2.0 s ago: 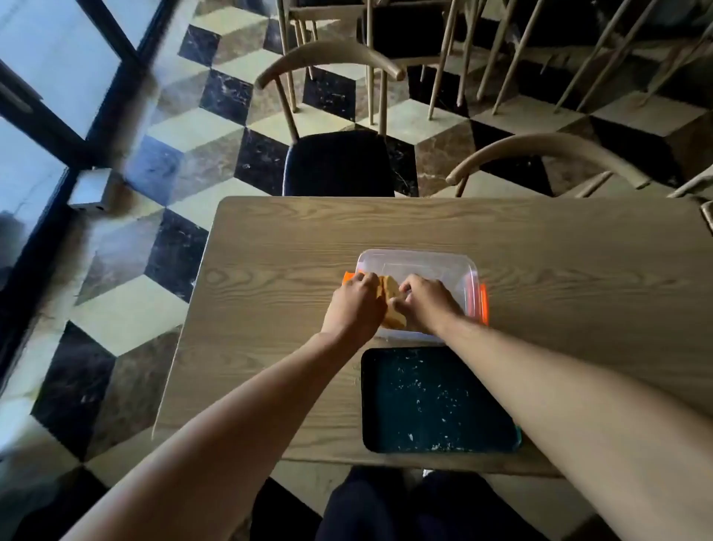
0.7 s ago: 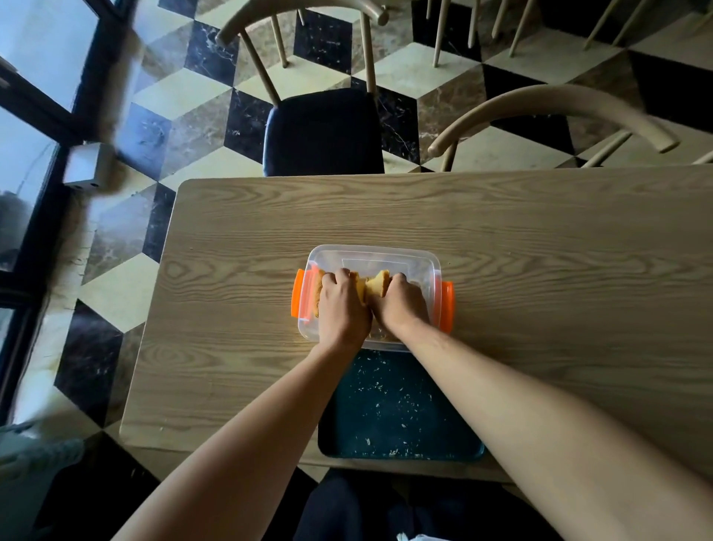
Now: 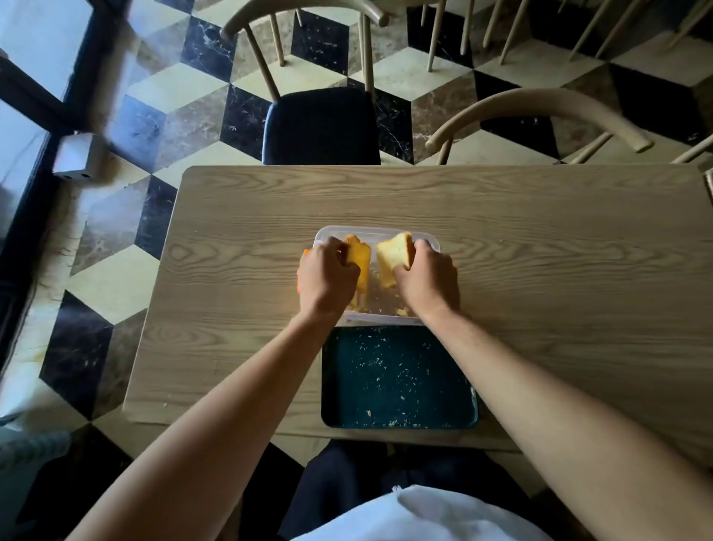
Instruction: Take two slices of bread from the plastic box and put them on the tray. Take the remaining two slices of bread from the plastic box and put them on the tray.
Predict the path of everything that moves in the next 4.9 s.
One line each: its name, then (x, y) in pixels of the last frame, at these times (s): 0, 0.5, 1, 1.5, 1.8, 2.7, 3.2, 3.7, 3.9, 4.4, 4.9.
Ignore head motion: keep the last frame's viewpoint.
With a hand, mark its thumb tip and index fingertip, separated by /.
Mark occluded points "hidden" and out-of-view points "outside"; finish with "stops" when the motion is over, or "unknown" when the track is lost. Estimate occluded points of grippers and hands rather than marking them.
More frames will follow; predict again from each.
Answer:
slice of bread: (355, 268) (327, 355) (348, 363) (361, 355) stops
slice of bread: (394, 259) (435, 349) (430, 368) (433, 357) (433, 355) (420, 356) stops
slice of bread: hidden (324, 273) (324, 273) (324, 273) (324, 273) (328, 267) (334, 266) (350, 266) (347, 265) (345, 266) (318, 302)
slice of bread: hidden (341, 279) (341, 279) (341, 279) (341, 279) (341, 279) (347, 280) (366, 277) (369, 278) (366, 276) (426, 305)
left hand: (346, 266)/(348, 259) (310, 365)/(305, 350) (336, 368)/(330, 356) (352, 359)/(345, 349) (354, 364)/(352, 350) (329, 278)/(325, 268) (332, 276)/(322, 263) (353, 257)/(340, 260) (346, 259)/(337, 260) (336, 268)/(333, 263) (309, 314)/(305, 299)
right hand: (403, 262)/(412, 256) (451, 361)/(451, 350) (443, 373)/(445, 365) (443, 362)/(451, 352) (441, 361)/(463, 342) (329, 271)/(350, 258) (327, 271)/(355, 254) (350, 267)/(368, 275) (361, 273)/(375, 275) (370, 278)/(377, 272) (445, 318)/(446, 299)

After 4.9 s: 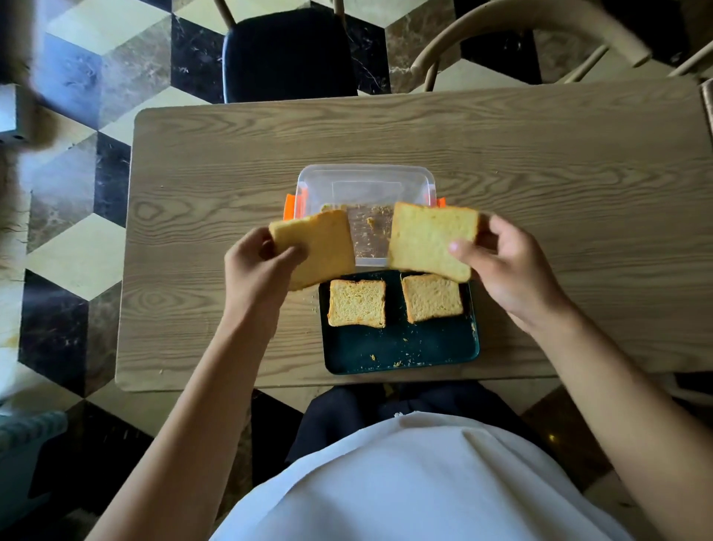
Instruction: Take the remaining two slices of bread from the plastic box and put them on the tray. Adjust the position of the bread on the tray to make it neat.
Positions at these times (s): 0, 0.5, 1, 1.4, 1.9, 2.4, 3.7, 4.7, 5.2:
slice of bread: (314, 249) (357, 346) stops
slice of bread: (432, 240) (436, 334) stops
left hand: (306, 261)/(300, 245) (348, 348)/(346, 333) (352, 345)/(352, 338) (335, 327)/(311, 298) (331, 307)/(327, 298) (333, 306)/(329, 303) (331, 339)/(327, 324) (368, 359)/(375, 333) (363, 366)/(367, 339)
right hand: (453, 251)/(453, 232) (449, 335)/(448, 317) (450, 334)/(457, 312) (458, 317)/(464, 289) (388, 307)/(386, 294) (374, 302)/(376, 290) (382, 339)/(388, 324) (381, 348)/(382, 340) (380, 348)/(381, 332)

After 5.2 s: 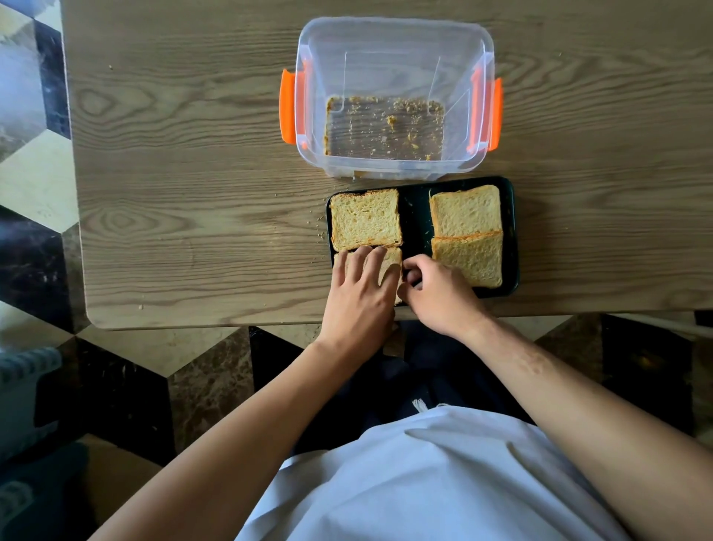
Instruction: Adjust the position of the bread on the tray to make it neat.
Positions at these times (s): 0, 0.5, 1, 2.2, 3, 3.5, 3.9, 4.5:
left hand: (382, 300)/(384, 270) (372, 298)/(376, 272) (442, 233)/(435, 232) (454, 216)/(446, 200) (450, 270)/(438, 249) (454, 273)/(433, 247) (456, 273)/(444, 256) (460, 286)/(469, 244)
right hand: (400, 280)/(400, 261) (407, 276)/(408, 256) (500, 237)/(504, 221) (482, 235)/(500, 219) (500, 259)/(507, 241) (503, 256)/(509, 241) (499, 266)/(503, 248) (499, 272)/(499, 234)

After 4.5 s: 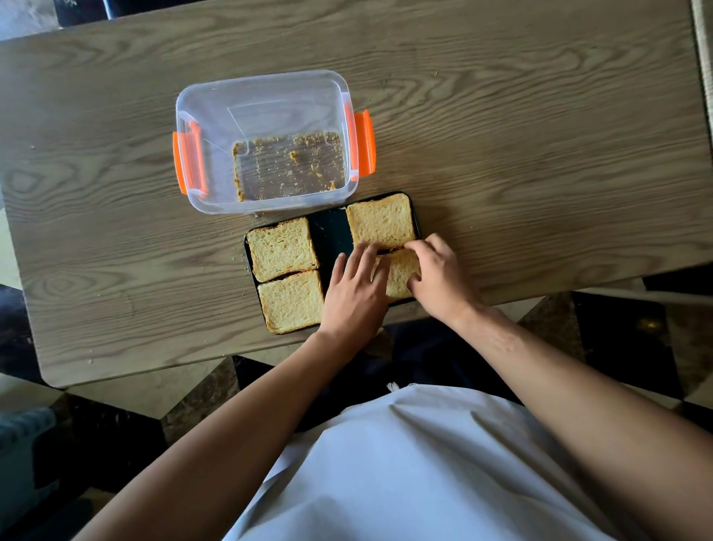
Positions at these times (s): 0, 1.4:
left hand: (380, 296)/(382, 256) (322, 289)/(307, 255)
right hand: (414, 277)/(409, 243) (363, 284)/(362, 242)

